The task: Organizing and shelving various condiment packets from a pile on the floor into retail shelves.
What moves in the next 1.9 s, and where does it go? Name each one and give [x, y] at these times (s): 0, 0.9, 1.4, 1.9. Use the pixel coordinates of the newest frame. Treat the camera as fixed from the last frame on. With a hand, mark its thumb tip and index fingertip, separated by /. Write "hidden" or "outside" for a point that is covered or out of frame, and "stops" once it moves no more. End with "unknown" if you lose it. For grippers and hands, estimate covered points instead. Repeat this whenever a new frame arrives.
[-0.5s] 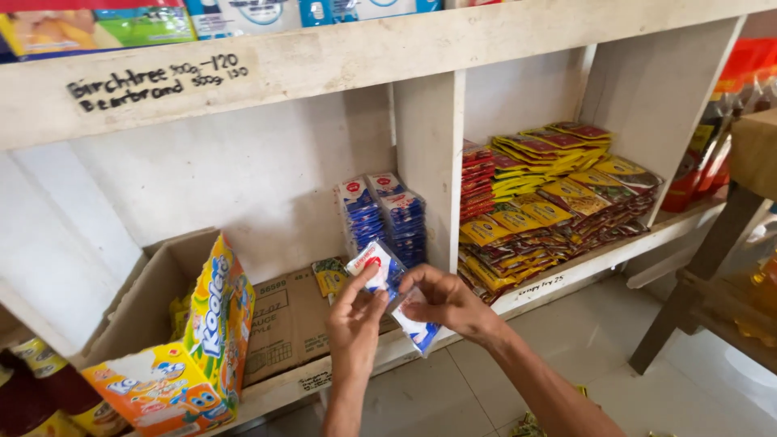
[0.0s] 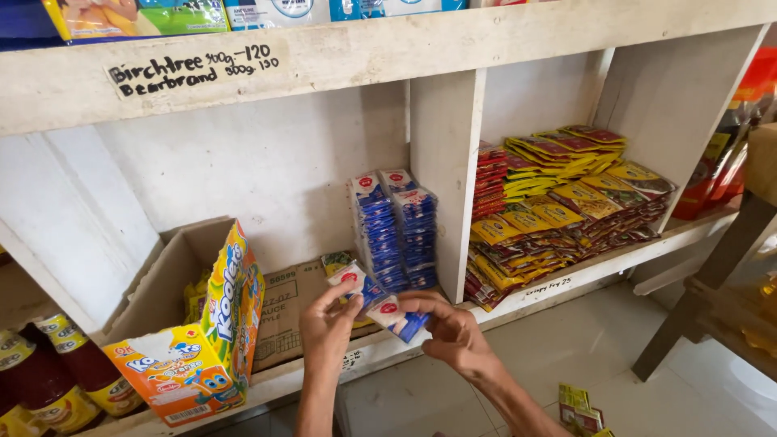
blue and white sachet strip: [378, 303] [361, 172] [367, 180] [368, 188]
left hand: [360, 300]/[353, 284] [344, 171]/[340, 156] [349, 167]/[356, 173] [349, 165]/[350, 179]
right hand: [429, 353]/[404, 311] [396, 197]/[393, 183] [398, 198]/[386, 184] [395, 208]/[381, 192]

